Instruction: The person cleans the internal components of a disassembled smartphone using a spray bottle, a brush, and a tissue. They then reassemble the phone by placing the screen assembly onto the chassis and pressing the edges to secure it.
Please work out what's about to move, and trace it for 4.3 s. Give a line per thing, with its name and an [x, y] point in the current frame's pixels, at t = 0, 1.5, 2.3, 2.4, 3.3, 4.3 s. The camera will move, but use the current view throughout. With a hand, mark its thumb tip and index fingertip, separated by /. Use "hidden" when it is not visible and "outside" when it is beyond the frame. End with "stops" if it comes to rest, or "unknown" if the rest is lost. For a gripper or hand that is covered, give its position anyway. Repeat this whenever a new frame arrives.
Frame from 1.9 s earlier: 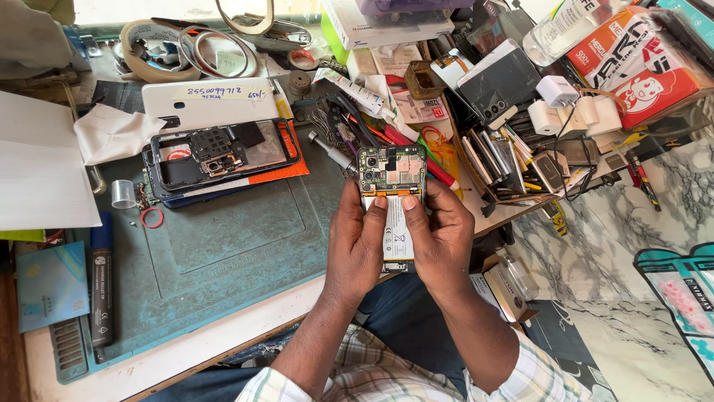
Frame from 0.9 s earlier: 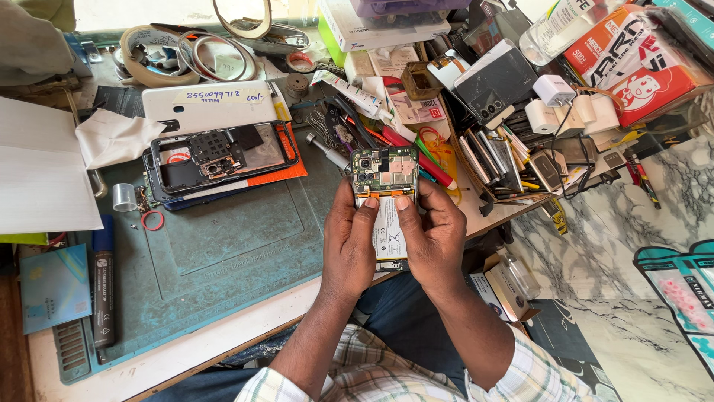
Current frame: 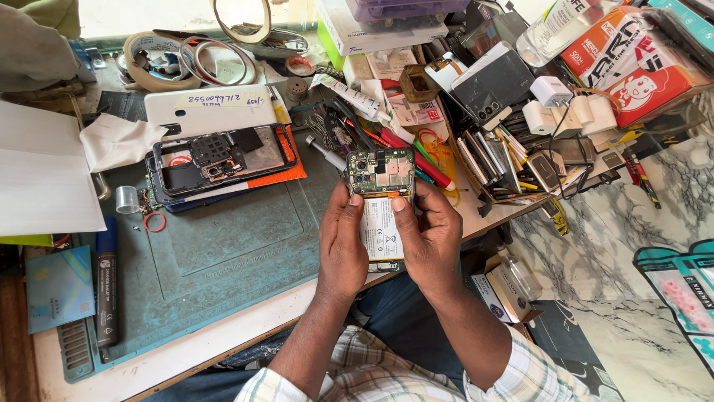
clear spray bottle: [561, 27] outside [470, 245] [453, 249] [434, 259] [431, 275]
left hand: [353, 193]/[377, 180] [365, 190]/[373, 195] [370, 194]/[370, 185] [371, 193]/[367, 185] [366, 195]/[364, 185] [364, 197]/[362, 187]
right hand: [398, 204]/[393, 184] [598, 12]/outside [437, 230]/[489, 136] [413, 235]/[458, 155] [401, 243]/[429, 163] [401, 256]/[420, 169]

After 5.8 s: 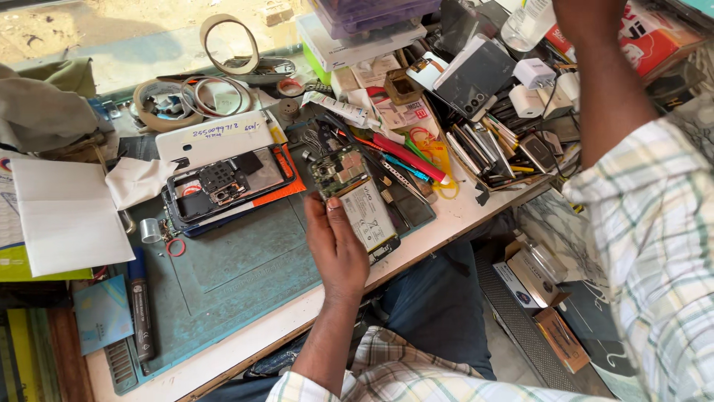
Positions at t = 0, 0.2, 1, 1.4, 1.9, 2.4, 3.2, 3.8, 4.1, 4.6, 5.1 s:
opened smartphone with exposed battery and circuit board: [354, 205] [353, 203] [337, 240] [346, 252] [342, 279] [308, 295] [312, 294] stops
purple brush: hidden hidden [374, 190] [396, 165] [404, 219] [370, 248] [361, 258] [361, 264] [358, 244] [362, 276] [373, 272]
left hand: [332, 198]/[339, 195] [327, 198]/[335, 195] [313, 224]/[326, 220] [329, 225]/[339, 223] [339, 256]/[343, 239] [329, 284]/[336, 268] stops

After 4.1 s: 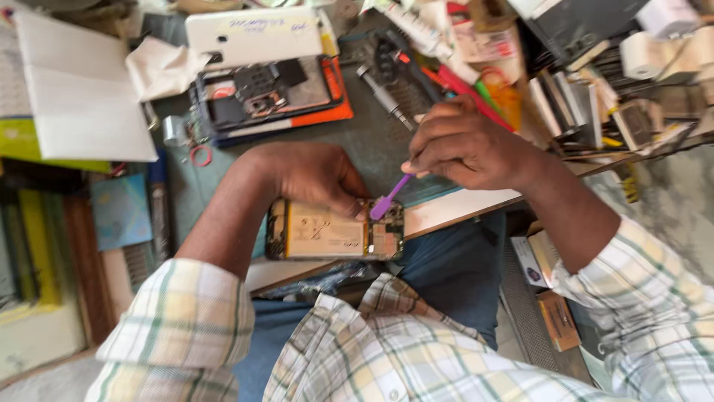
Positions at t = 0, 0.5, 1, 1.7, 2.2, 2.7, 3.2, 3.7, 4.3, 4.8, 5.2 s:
opened smartphone with exposed battery and circuit board: [336, 229] [334, 232] [339, 231] [339, 229] [335, 231] [340, 228] [353, 220] [350, 221] stops
purple brush: [402, 184] [398, 221] [411, 220] [401, 212] [405, 182] [474, 104] [432, 106] stops
small white tissue: hidden hidden hidden hidden hidden hidden hidden hidden [410, 192] [384, 215] [380, 214]
left hand: [361, 222]/[368, 211] [359, 223]/[373, 210] [359, 223]/[373, 208] [363, 225]/[375, 206] [358, 220]/[364, 210] [354, 219]/[371, 203] [369, 210]/[383, 194] [367, 210]/[382, 194] [366, 212]/[380, 194] [363, 211]/[374, 195] [364, 213]/[373, 198]
right hand: [419, 181]/[411, 179] [425, 198]/[413, 203] [437, 209]/[426, 207] [431, 194]/[415, 198] [427, 177]/[415, 179] [478, 110]/[476, 94] [456, 76]/[465, 66] [457, 1]/outside [434, 195]/[431, 178] [401, 229]/[384, 209] [396, 225]/[385, 213]

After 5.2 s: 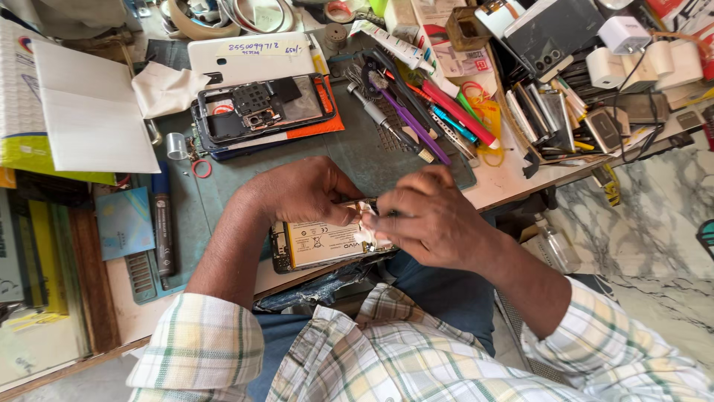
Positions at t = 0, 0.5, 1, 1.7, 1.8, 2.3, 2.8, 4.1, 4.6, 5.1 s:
small white tissue: [370, 227] [370, 230] [371, 234] [376, 226] [371, 227] [370, 232] [372, 230] [375, 226] [374, 222] [438, 141]
right hand: [386, 237]/[375, 225] [388, 239]/[376, 226] [386, 245]/[374, 230] [393, 233]/[391, 225] [393, 241]/[386, 236] [395, 249]/[379, 244] [388, 251]/[384, 244] [386, 236]/[383, 227] [390, 237]/[374, 224] [459, 138]/[458, 134]

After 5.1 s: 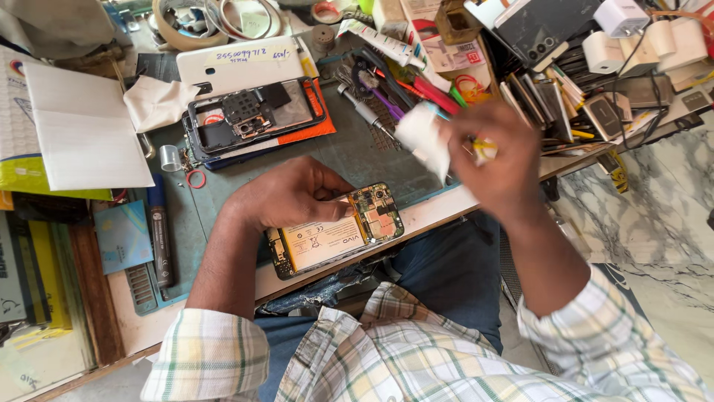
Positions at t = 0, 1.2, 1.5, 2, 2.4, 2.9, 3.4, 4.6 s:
opened smartphone with exposed battery and circuit board: [336, 232] [422, 181] [443, 191] [457, 205] [445, 199] [444, 195] [441, 200] [456, 202]
small white tissue: [426, 136] [404, 44] stops
left hand: [345, 216]/[355, 201] [406, 186]/[403, 158] [428, 195]/[430, 167] [445, 211]/[443, 179] [436, 201]/[430, 177] [432, 198]/[426, 170] [414, 185]/[426, 174] [437, 205]/[439, 172]
right hand: [447, 132]/[446, 127] [436, 194]/[446, 151] [459, 205]/[470, 165] [477, 218]/[487, 168] [469, 208]/[469, 164] [465, 200]/[465, 160] [460, 203]/[460, 163] [458, 200]/[471, 157]

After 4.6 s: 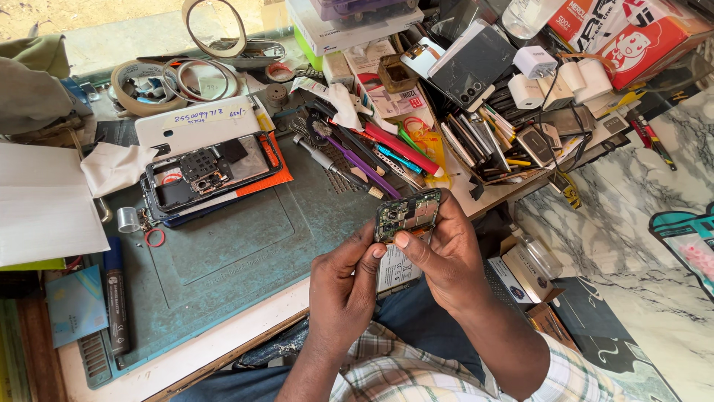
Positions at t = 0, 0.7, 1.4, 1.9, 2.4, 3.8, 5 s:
left hand: [385, 245]/[384, 215] [385, 251]/[387, 221] [385, 250]/[388, 221] [383, 249]/[386, 221] [383, 249]/[387, 219] [373, 244]/[378, 216] [363, 242]/[366, 215]
right hand: [402, 239]/[410, 198] [407, 245]/[413, 211] [406, 244]/[411, 211] [404, 242]/[409, 212] [400, 249]/[407, 213] [413, 239]/[407, 199] [420, 244]/[397, 207]

